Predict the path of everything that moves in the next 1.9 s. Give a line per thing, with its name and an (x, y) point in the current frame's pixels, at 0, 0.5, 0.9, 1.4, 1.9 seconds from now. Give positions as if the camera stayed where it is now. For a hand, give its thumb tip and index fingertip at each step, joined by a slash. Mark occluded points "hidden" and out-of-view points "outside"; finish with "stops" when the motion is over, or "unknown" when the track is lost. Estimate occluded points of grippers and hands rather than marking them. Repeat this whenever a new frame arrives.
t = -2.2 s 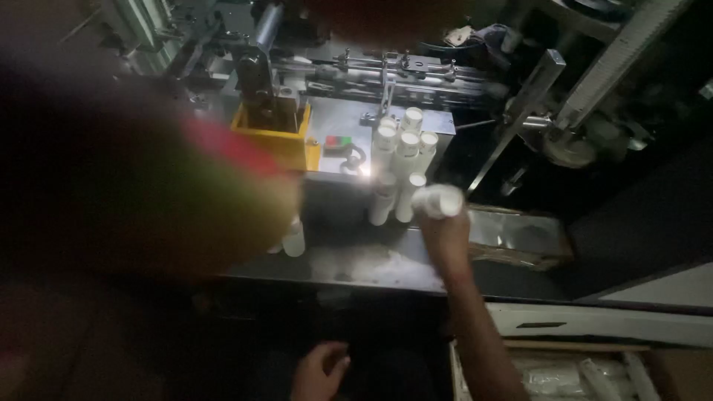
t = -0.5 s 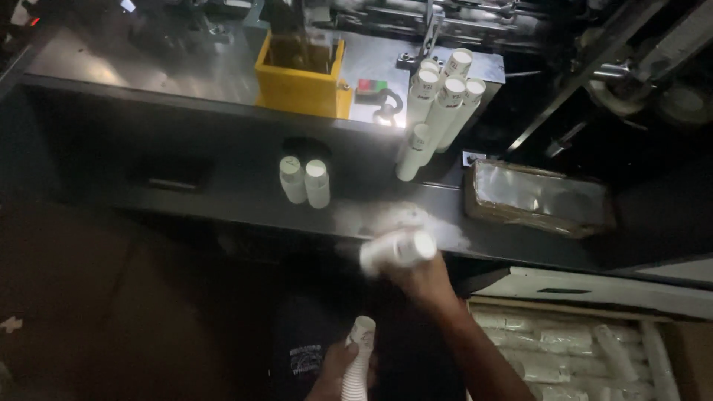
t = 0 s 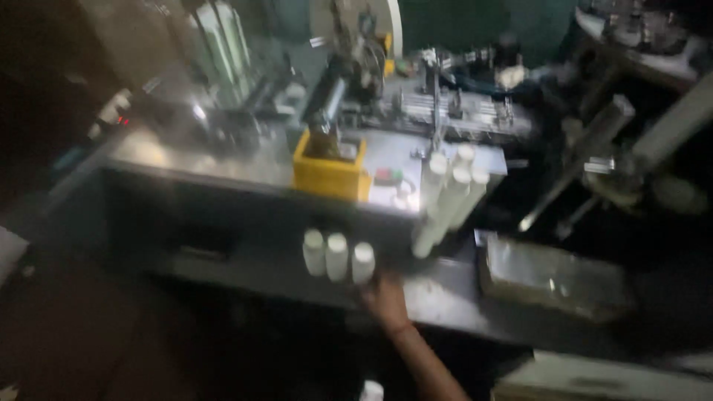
right hand: (356, 293)/(369, 279) outside/(349, 389) (376, 314)/(382, 292) (350, 282)/(357, 260) (358, 373)/(367, 345)

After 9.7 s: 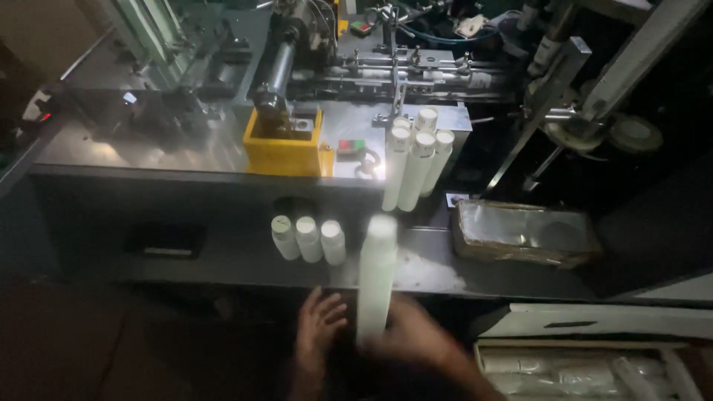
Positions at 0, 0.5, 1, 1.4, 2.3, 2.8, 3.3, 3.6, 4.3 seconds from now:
tall stack of white paper cups: (377, 281) (407, 372) outside (363, 396) (366, 382) (367, 374) (368, 390) (370, 363) (364, 374)
stack of white paper cups: hidden hidden (377, 258) (359, 247) stops
stack of white paper cups: hidden hidden hidden hidden hidden (411, 297) (378, 257) (378, 257) (414, 253)
right hand: (365, 343)/(361, 306) (415, 366)/(394, 333) (363, 270)/(368, 259) (360, 313)/(365, 295) (387, 351)/(384, 331) (388, 309)/(398, 286) (375, 327)/(380, 309) (385, 296)/(392, 274) (396, 266)/(405, 245)

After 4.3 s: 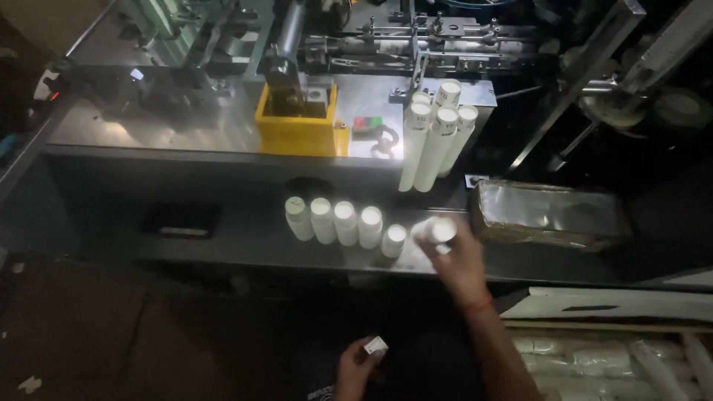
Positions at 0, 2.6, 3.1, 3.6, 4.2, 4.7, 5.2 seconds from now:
stack of white paper cups: (433, 232) (404, 228) stops
nested white paper cups: hidden hidden (344, 340) (448, 354) (398, 373) (398, 374) hidden

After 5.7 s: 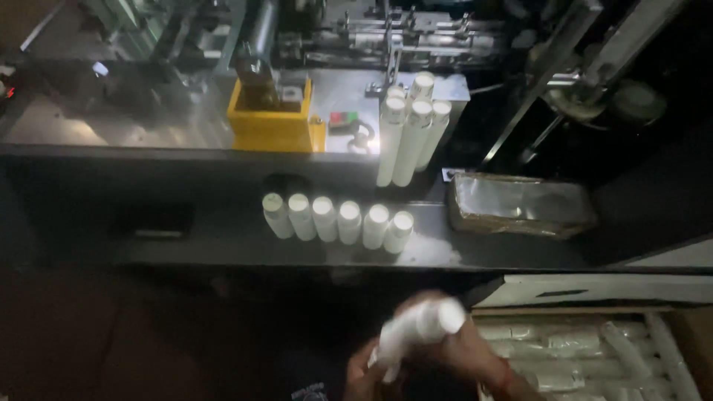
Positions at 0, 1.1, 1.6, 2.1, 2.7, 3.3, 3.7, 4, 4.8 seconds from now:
nested white paper cups: hidden (362, 344) (369, 344) (369, 350) (369, 345) (370, 340) (346, 331) (268, 270) (252, 231)
stack of white paper cups: (423, 325) (448, 227) (445, 245) (422, 230) (433, 227) (444, 236) (427, 231) stops
right hand: (413, 340)/(410, 306) (431, 233)/(452, 210) (426, 255)/(447, 233) (420, 250)/(430, 230) (421, 234)/(436, 212) (428, 251)/(453, 227) (419, 253)/(434, 231) (472, 232)/(481, 223) (446, 307)/(444, 308)

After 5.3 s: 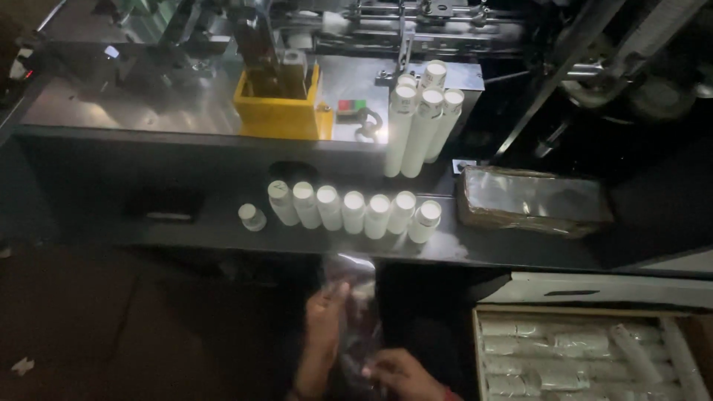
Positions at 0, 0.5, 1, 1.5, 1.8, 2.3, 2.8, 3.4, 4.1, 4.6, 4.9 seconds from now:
stack of white paper cups: (423, 222) (423, 222) (423, 222) (434, 217) (397, 270) (374, 375) (405, 369) (529, 338) stops
clear plastic sleeve: (356, 317) (377, 325) (386, 386) (453, 253) (402, 285) (373, 364) (404, 370) (529, 338) stops
clear plastic sleeve: hidden hidden hidden hidden hidden hidden hidden (383, 351) (360, 349) (374, 372) (415, 278)
left hand: (350, 287)/(356, 289) (373, 306)/(370, 313) (369, 360)/(373, 369) (411, 212)/(423, 215) (393, 279)/(397, 274) (375, 343)/(379, 346) (378, 344)/(377, 330) (379, 323)/(381, 327) (355, 329)/(358, 344) (363, 347)/(369, 353) (366, 251)/(370, 267)
right hand: (366, 369)/(368, 377) (388, 306)/(384, 311) (392, 358)/(391, 378) (443, 204)/(440, 197) (421, 261)/(423, 260) (386, 353)/(390, 347) (413, 371)/(407, 346) (392, 333)/(388, 335) (364, 346)/(359, 347) (383, 355)/(383, 367) (446, 238)/(426, 244)

